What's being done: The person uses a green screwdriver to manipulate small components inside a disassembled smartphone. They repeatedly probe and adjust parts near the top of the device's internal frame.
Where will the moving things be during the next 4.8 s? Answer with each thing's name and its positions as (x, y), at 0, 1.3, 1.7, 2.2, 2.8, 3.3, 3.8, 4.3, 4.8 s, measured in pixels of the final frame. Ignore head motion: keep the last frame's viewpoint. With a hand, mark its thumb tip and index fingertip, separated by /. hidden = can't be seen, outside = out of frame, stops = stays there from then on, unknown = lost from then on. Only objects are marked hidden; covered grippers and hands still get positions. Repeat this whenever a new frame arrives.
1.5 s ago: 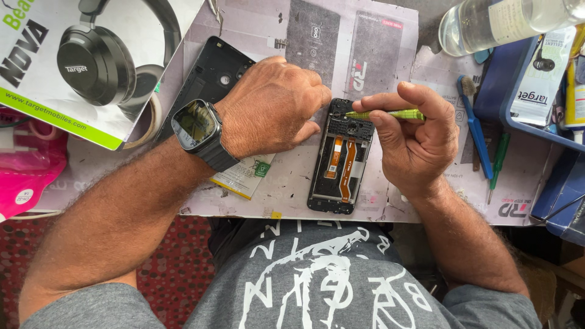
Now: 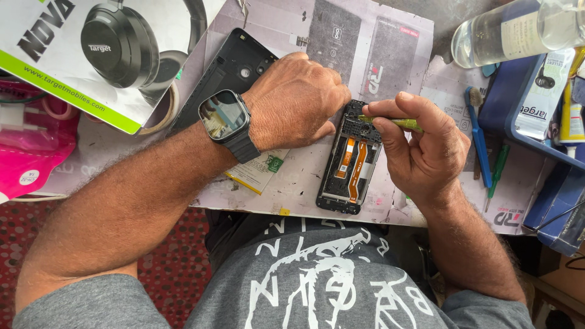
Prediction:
left hand: (332, 130)/(329, 106) (344, 141)/(348, 104) (343, 140)/(334, 108) (345, 138)/(345, 103) (354, 131)/(356, 99) (351, 135)/(356, 101) (352, 134)/(360, 102) (349, 128)/(348, 101) (350, 134)/(354, 96)
right hand: (376, 121)/(403, 96) (369, 124)/(379, 102) (384, 124)/(381, 98) (378, 129)/(390, 97) (370, 120)/(399, 80) (374, 126)/(399, 87) (372, 117)/(392, 86) (366, 115)/(383, 79) (375, 112)/(385, 84)

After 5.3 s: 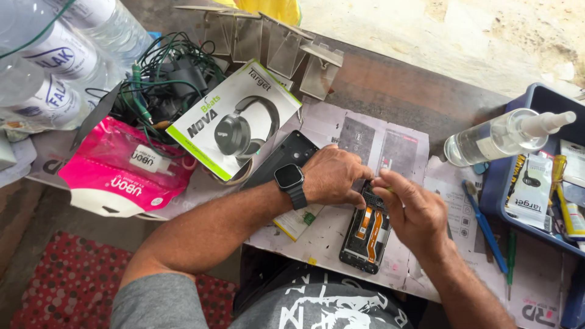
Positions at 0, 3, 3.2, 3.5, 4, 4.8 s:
green precision screwdriver: hidden (306, 180) (346, 172) (430, 157) (417, 157) (430, 197)
right hand: (379, 189)/(385, 170) (306, 182)/(308, 161) (349, 171)/(361, 151) (446, 151)/(457, 136) (435, 152)/(447, 137) (436, 201)/(459, 177)

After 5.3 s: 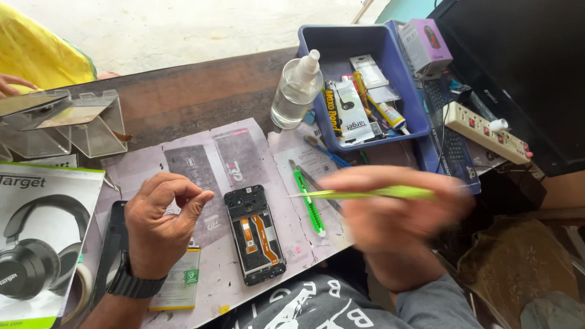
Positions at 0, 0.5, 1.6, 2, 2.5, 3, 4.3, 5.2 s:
green precision screwdriver: (370, 193) (239, 190) (240, 168) (229, 173) (244, 173) (266, 181) (269, 178) (260, 181)
left hand: (210, 195)/(197, 193) (208, 203)/(191, 207) (212, 194)/(194, 199) (206, 198)/(188, 202) (223, 191)/(210, 192) (219, 206)/(201, 187) (231, 224)/(228, 201) (229, 222)/(229, 201)
right hand: (370, 191)/(367, 174) (246, 188)/(253, 166) (236, 171)/(252, 146) (226, 176)/(241, 148) (241, 176)/(253, 145) (259, 182)/(276, 153) (266, 183)/(269, 158) (255, 187)/(254, 161)

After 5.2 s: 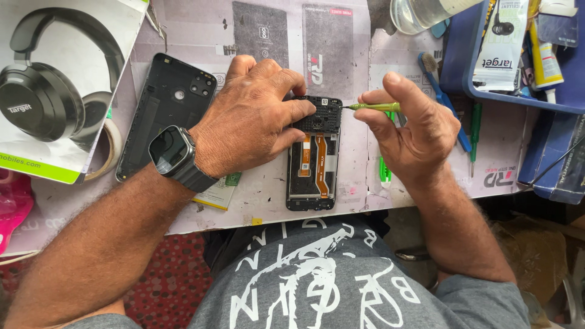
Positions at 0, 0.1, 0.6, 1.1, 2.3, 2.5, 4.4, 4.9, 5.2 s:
green precision screwdriver: (378, 107) (378, 107) (375, 110) (377, 109) (381, 100) (382, 97) (156, 158) (185, 161) (331, 101)
left hand: (301, 138)/(310, 112) (301, 136)/(311, 112) (300, 135)/(310, 113) (301, 134)/(313, 112) (299, 132)/(312, 112) (300, 133)/(312, 112) outside unknown
right hand: (361, 111)/(389, 75) (368, 108)/(383, 74) (360, 116)/(373, 84) (366, 115)/(379, 84) (358, 103)/(372, 69) (356, 98)/(376, 66) (157, 157)/(123, 133) (189, 159)/(171, 129) (330, 99)/(372, 44)

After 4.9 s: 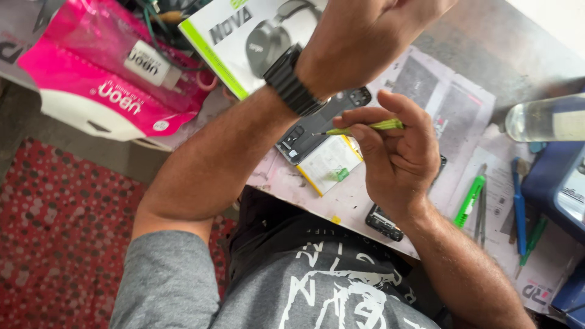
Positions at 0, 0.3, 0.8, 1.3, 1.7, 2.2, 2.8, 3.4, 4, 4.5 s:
green precision screwdriver: (366, 128) (491, 136) (533, 130) (535, 137) (549, 159) (537, 158) (530, 159) (531, 173) (495, 178) (473, 179)
right hand: (362, 129)/(383, 102) (493, 135)/(543, 113) (552, 128)/outside (547, 135)/outside (563, 163)/outside (542, 165)/outside (529, 163)/outside (524, 178)/outside (489, 179)/(534, 163) (460, 181)/(501, 163)

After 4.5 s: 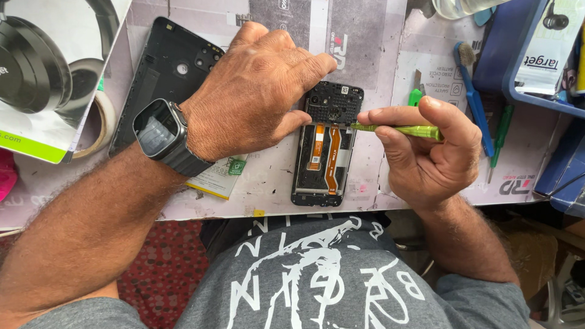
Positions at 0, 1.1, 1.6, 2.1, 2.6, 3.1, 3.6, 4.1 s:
green precision screwdriver: (399, 130) (368, 136) (356, 134) (359, 141) hidden hidden hidden hidden
left hand: (308, 123)/(334, 63) (310, 118)/(321, 100) (313, 120)/(317, 105) (312, 120)/(318, 103) (310, 122)/(315, 105) (312, 120)/(317, 105) (312, 117)/(320, 99) (311, 114)/(318, 96)
right hand: (387, 133)/(428, 98) (353, 144)/(378, 112) (358, 142)/(366, 120) (358, 145)/(369, 121) (362, 140)/(379, 114) (370, 134)/(382, 103) (365, 140)/(371, 111) (362, 131)/(378, 106)

